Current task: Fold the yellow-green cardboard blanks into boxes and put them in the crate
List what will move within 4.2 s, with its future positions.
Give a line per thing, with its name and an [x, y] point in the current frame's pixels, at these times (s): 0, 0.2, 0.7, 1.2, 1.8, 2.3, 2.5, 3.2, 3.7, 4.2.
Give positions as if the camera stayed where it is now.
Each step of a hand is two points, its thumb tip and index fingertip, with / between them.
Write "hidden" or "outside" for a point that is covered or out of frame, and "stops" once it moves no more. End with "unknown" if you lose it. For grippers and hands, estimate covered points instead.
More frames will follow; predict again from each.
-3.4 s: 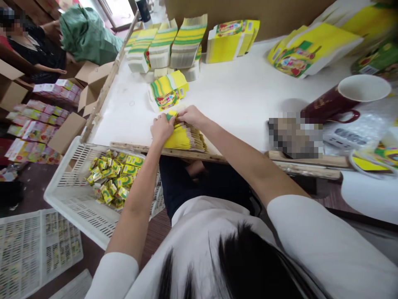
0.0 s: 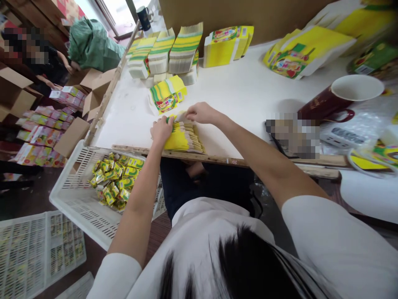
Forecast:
right hand: [187, 119]/[184, 119] [189, 114]/[184, 114] [189, 116]/[187, 118] [185, 118]/[182, 117] [183, 120]/[180, 120] [185, 125]/[179, 120] [183, 126]/[178, 119] [184, 118]/[182, 122] [180, 116]/[181, 115] [171, 123]/[176, 127]

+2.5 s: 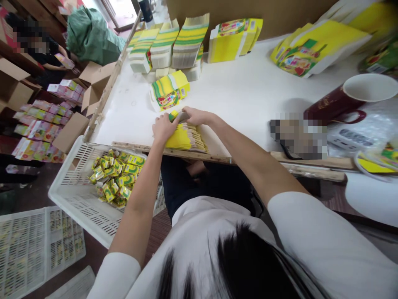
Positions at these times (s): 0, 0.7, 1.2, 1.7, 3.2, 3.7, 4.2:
left hand: [178, 118]/[171, 117] [176, 118]/[172, 117] [173, 118]/[171, 117] [171, 118]/[170, 117] [173, 113]/[171, 118] [172, 116]/[170, 116] [170, 117]/[170, 116]
right hand: [186, 123]/[181, 116] [187, 115]/[184, 119] [183, 113]/[184, 112] [174, 120]/[178, 124] [189, 113]/[186, 114] [183, 109]/[183, 106] unknown

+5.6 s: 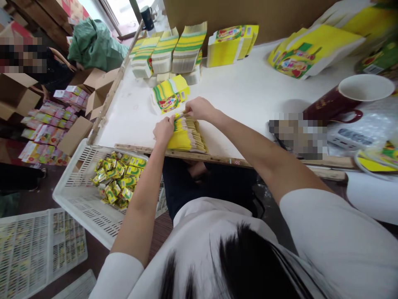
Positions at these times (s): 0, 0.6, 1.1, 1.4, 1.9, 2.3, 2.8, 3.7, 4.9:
right hand: [188, 115]/[186, 113] [180, 110]/[181, 108] [178, 114]/[180, 115] [187, 118]/[188, 119] [189, 110]/[189, 110] [190, 113]/[188, 115] [191, 114]/[188, 115] [174, 114]/[174, 116] [190, 111]/[186, 110]

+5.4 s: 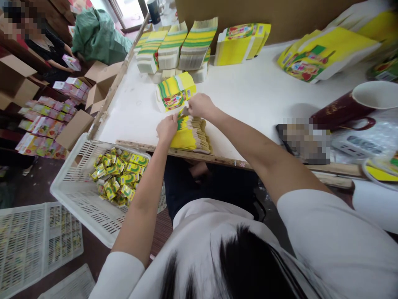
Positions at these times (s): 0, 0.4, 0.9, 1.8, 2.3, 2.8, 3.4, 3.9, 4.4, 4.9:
stack of creased yellow-green cardboard blanks: [190, 135] [190, 136] [191, 137] [189, 135] [187, 133] [181, 132] [191, 134] [191, 133] [196, 133] [200, 132]
left hand: [176, 113]/[177, 120] [177, 114]/[178, 118] [179, 115]/[180, 122] [175, 114]/[176, 121] [176, 112]/[176, 123] [148, 115]/[161, 113] [160, 119]/[174, 115] [162, 118]/[172, 113] [163, 116]/[179, 114] [172, 116]/[184, 113]
right hand: [189, 110]/[189, 108] [175, 104]/[177, 112] [180, 113]/[182, 114] [183, 116]/[184, 114] [192, 117]/[192, 121] [190, 111]/[189, 120] [212, 109]/[197, 116] [209, 119]/[207, 112] [234, 112]/[217, 112] [230, 111]/[218, 110]

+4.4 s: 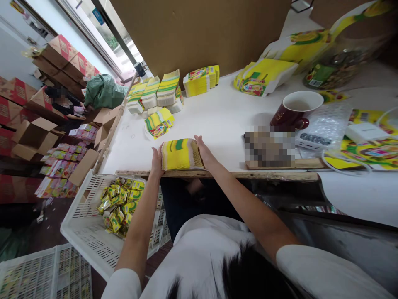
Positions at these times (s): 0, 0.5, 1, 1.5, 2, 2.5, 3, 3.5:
stack of creased yellow-green cardboard blanks: [180, 154] [183, 153] [183, 157] [184, 157] [152, 153] [134, 154] stops
left hand: [150, 146]/[164, 142] [157, 144]/[168, 140] [175, 173]/[168, 146] [175, 172]/[169, 149] [138, 151]/[144, 155] [121, 153]/[125, 159] [109, 169]/[110, 170] [134, 201]/[136, 201]
right hand: [203, 134]/[195, 134] [198, 134]/[194, 133] [196, 173]/[195, 142] [198, 167]/[197, 143] [154, 148]/[158, 146] [134, 145]/[141, 148] [151, 130]/[150, 120] [160, 139]/[147, 127]

